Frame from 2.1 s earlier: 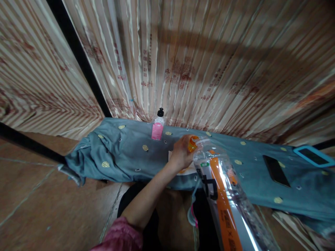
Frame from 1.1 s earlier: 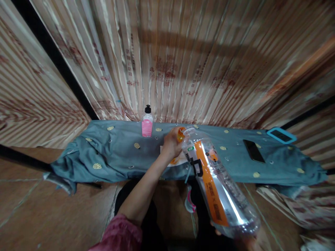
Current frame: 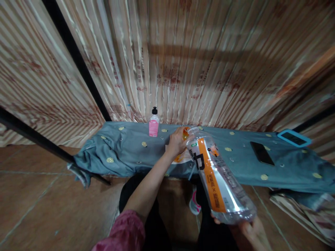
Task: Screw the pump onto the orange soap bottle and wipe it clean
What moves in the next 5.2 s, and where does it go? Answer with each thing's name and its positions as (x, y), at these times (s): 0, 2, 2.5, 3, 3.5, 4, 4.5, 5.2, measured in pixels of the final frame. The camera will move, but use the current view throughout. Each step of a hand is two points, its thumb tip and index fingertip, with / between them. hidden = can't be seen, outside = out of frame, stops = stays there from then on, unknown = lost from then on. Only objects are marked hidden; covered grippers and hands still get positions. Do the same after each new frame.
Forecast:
large clear bottle with orange label: (217, 178) hidden hidden (219, 173) (226, 175) (227, 178) (232, 178) (160, 162)
left hand: (192, 135)/(189, 130) (194, 134)/(191, 132) (194, 134)/(191, 131) (194, 133)/(190, 131) (190, 131)/(187, 125) (182, 130)/(178, 124) (222, 177)/(213, 162) (169, 172)/(156, 164)

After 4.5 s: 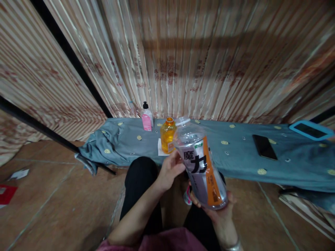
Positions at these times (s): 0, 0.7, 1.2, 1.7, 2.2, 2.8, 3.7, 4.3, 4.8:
large clear bottle with orange label: (199, 166) (136, 151) (142, 133) (143, 135) stops
orange pump with dip tube: hidden (192, 144) (193, 144) (193, 143) (207, 133) (229, 93) (169, 116) stops
left hand: (185, 164)/(190, 152) (148, 161)/(140, 154) (149, 140)/(140, 135) (150, 143)/(140, 135) (149, 158)/(148, 154) (175, 143)/(163, 128) (176, 143)/(169, 131) stops
right hand: (232, 191)/(200, 177) (191, 177)/(186, 171) (195, 141)/(198, 142) (192, 139)/(194, 142) (210, 128)/(208, 130) (228, 93)/(231, 96) (166, 123)/(169, 120) stops

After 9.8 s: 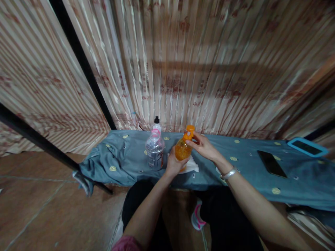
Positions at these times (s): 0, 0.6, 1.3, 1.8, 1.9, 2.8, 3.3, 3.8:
white tissue: (189, 166) (189, 166) (189, 166) (189, 166) (189, 166) (191, 167) (199, 147) (188, 144)
right hand: (183, 140)/(184, 136) (182, 140)/(185, 136) (182, 141)/(184, 137) (180, 139)/(184, 136) (183, 139)/(186, 134) (195, 160)/(197, 163) (200, 139)/(199, 140) (186, 137)/(191, 135)

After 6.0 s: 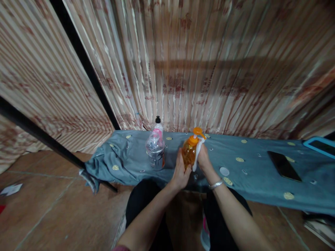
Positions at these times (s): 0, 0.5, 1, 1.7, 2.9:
white tissue: (198, 151) (197, 151) (195, 150) (202, 151) (197, 163)
left hand: (190, 166)/(182, 149) (189, 165)/(183, 147) (194, 162)/(184, 145) (193, 163)/(182, 146) (187, 156)/(184, 146)
right hand: (198, 138)/(191, 141) (197, 141)/(191, 144) (194, 143)/(191, 140) (197, 144)/(193, 141) (195, 159)/(192, 153)

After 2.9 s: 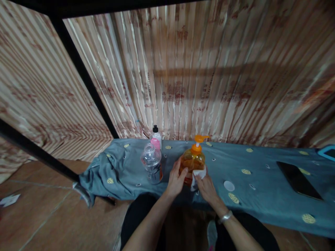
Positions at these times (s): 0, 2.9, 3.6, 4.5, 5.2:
orange soap bottle: (192, 164) (190, 164) (197, 156) (205, 143) (204, 145)
orange pump with dip tube: (197, 146) (195, 144) (203, 137) (210, 125) (214, 127)
white tissue: (198, 176) hidden (199, 170) (208, 156) (215, 167)
left hand: (186, 168)/(184, 157) (186, 169)/(185, 159) (192, 164)/(188, 152) (193, 174)/(190, 159) (184, 181)/(181, 166)

